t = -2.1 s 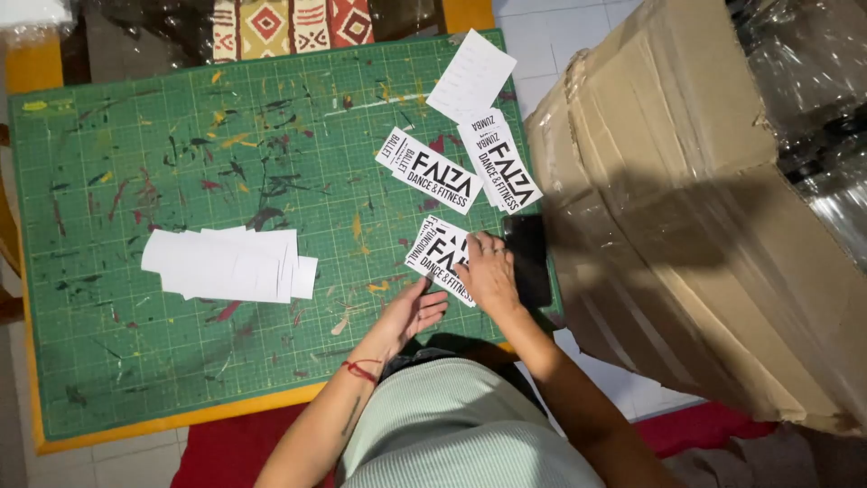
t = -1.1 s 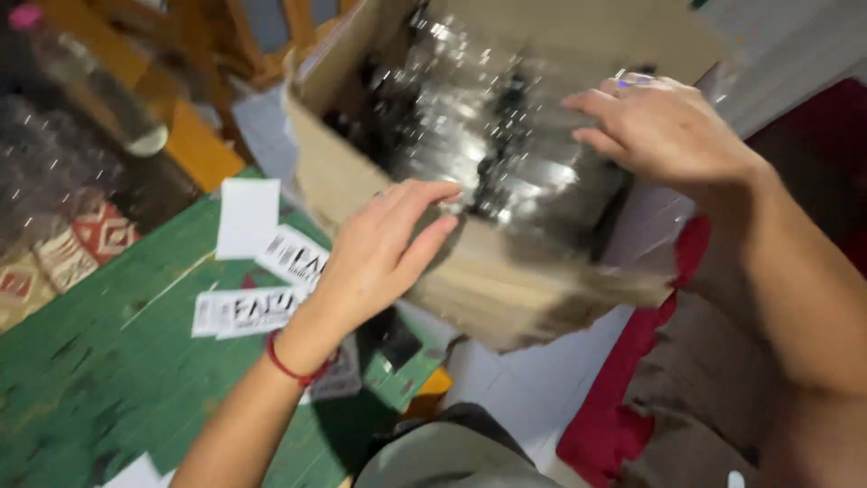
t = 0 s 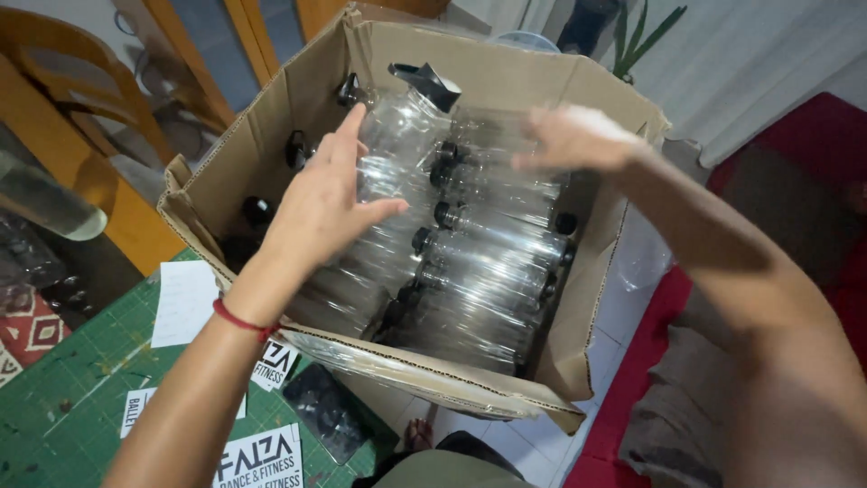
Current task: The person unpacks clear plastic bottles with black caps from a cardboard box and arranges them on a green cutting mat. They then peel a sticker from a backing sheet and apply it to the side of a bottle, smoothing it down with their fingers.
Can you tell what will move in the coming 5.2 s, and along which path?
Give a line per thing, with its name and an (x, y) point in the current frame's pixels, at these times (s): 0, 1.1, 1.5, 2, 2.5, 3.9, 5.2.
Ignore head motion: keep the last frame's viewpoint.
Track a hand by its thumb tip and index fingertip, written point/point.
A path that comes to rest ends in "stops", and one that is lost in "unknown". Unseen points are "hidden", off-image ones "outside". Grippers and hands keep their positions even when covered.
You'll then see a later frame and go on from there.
clear bottle with black cap: (397, 152) (101, 452) outside (30, 448) (39, 437) stops
clear bottle with black cap: hidden hidden (93, 400) (80, 410) stops
clear bottle with black cap: hidden hidden hidden hidden hidden (398, 169) outside
left hand: (404, 209)/(358, 106) (113, 463)/(119, 369) outside/(36, 486) (54, 428)/(30, 450) (30, 450)/outside (394, 205)/(364, 104) outside

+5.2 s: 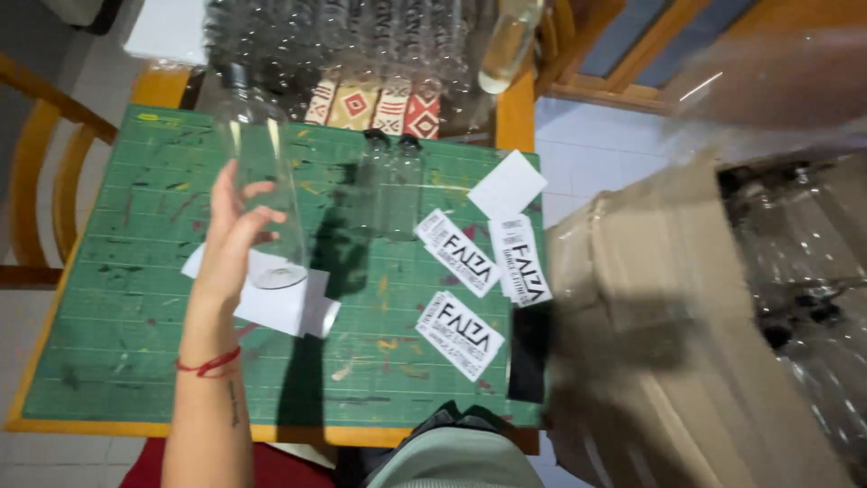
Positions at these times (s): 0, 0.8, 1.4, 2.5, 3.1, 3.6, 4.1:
clear bottle with black cap: (263, 183) (312, 186) (306, 172) stops
clear bottle with black cap: hidden hidden hidden hidden (773, 387) (784, 351) (865, 399)
left hand: (270, 207)/(237, 163) (314, 184)/(287, 179) (312, 182)/(276, 161) outside (828, 368)/(836, 327) (824, 363)/(840, 318) (798, 360)/(829, 315)

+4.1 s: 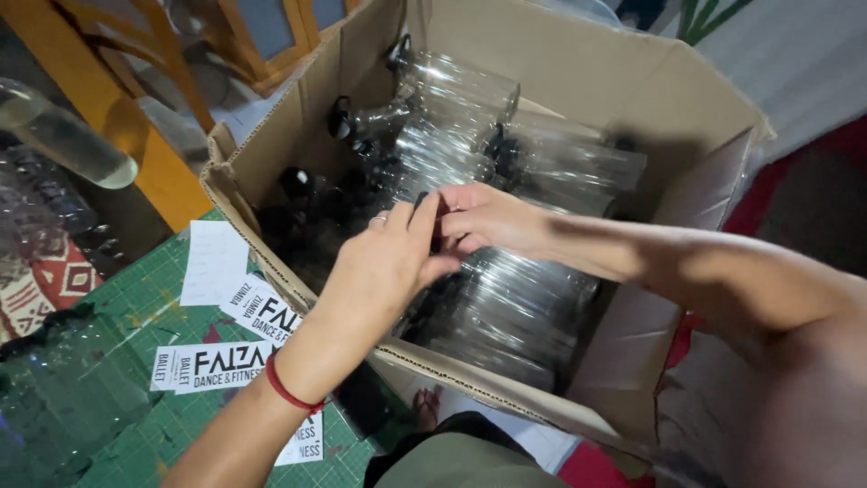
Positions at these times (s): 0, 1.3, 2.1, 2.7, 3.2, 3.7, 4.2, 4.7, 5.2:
clear bottle with black cap: (501, 251) outside outside outside outside outside outside outside outside
left hand: (445, 258)/(428, 205) outside outside outside outside outside outside outside outside
right hand: (430, 237)/(415, 237) outside outside outside outside outside outside/(285, 476) (325, 478)/(317, 457) (352, 481)/(344, 459)

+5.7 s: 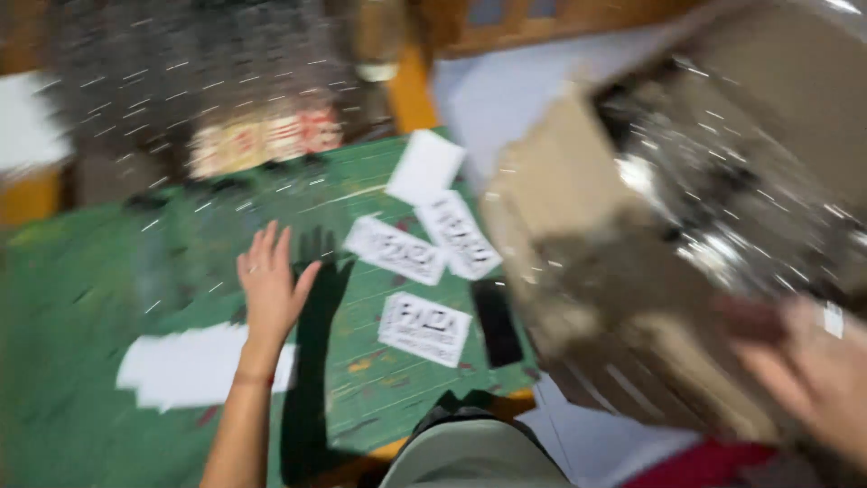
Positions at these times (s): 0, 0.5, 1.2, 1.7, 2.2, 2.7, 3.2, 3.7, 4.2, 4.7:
clear bottle with black cap: hidden hidden (815, 181) outside (856, 148) (711, 164) (204, 280) outside (112, 276) (116, 273)
clear bottle with black cap: hidden hidden hidden hidden hidden (714, 263) (557, 229) (370, 190) (377, 201) (361, 198)
left hand: (317, 263)/(287, 231) (664, 252)/(676, 188) (806, 184)/(793, 125) (859, 143)/outside outside/(821, 102) (736, 290)/(654, 131) (262, 337)/(152, 254) (35, 345)/outside (131, 278)/(78, 274) (120, 284)/(81, 288)
right hand: (738, 349)/(721, 312) (814, 171)/(825, 173) (806, 193)/(811, 151) outside/(787, 186) outside/(850, 120) (704, 277)/(721, 224) unknown

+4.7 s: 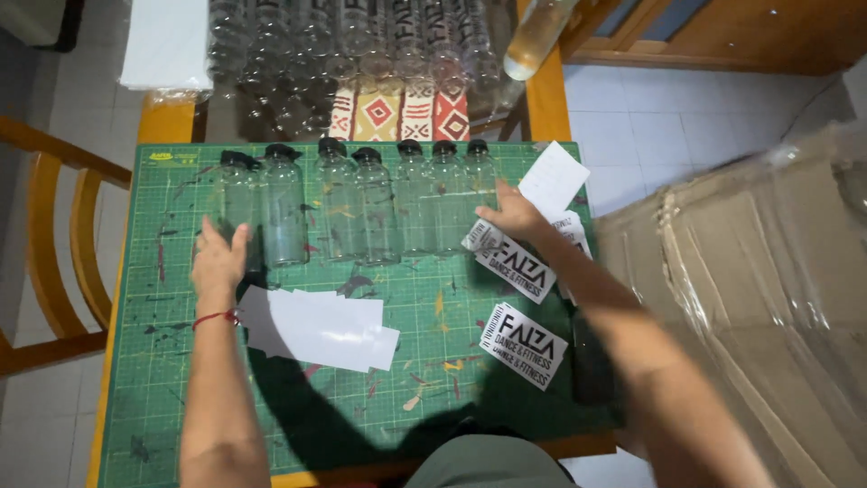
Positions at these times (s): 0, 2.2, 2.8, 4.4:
clear bottle with black cap: (238, 213) hidden hidden (221, 206)
clear bottle with black cap: (481, 195) (529, 196) stops
clear bottle with black cap: hidden (751, 398) outside (607, 357)
left hand: (243, 225)/(204, 220) (531, 290)/(516, 233) outside (573, 403)/(642, 313)
right hand: (476, 207)/(499, 184) (723, 372)/(711, 317) outside unknown

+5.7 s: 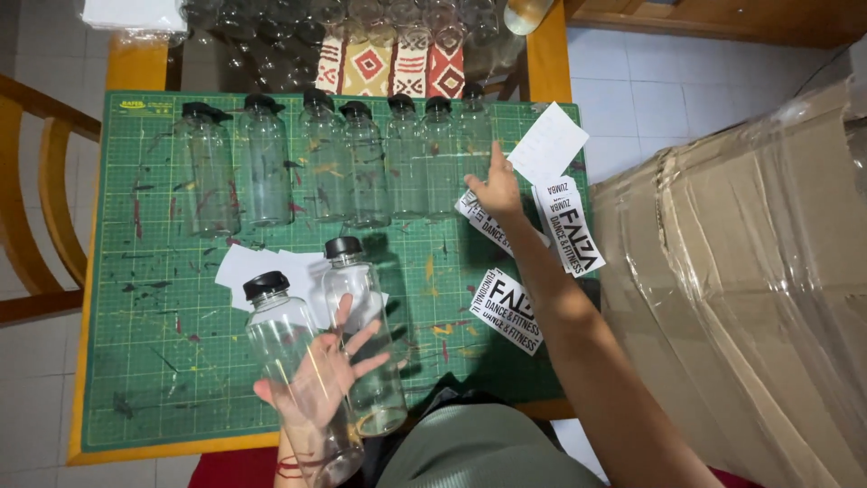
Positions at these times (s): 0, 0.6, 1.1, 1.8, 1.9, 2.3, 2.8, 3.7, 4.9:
clear bottle with black cap: (474, 142) (458, 143) (451, 128) stops
clear bottle with black cap: (363, 336) (358, 333) (357, 333) (353, 337) (350, 340) (340, 347) (322, 354) (298, 327) (414, 143)
clear bottle with black cap: (303, 380) (302, 378) (302, 377) (299, 382) (296, 386) (287, 392) (270, 403) (254, 377) (362, 139)
left hand: (258, 389)/(334, 341) (259, 386)/(333, 340) (260, 382)/(330, 335) (256, 390)/(327, 339) (253, 394)/(323, 341) (244, 404)/(305, 342) (231, 413)/(294, 358) (215, 391)/(277, 333) (378, 128)/(336, 124)
right hand: (468, 175)/(498, 138) (430, 231)/(448, 163) (427, 205)/(444, 143) (441, 211)/(450, 165) (440, 209)/(448, 163) (390, 238)/(368, 195) (387, 210)/(318, 222) (286, 215)/(271, 196) (388, 132)/(435, 113)

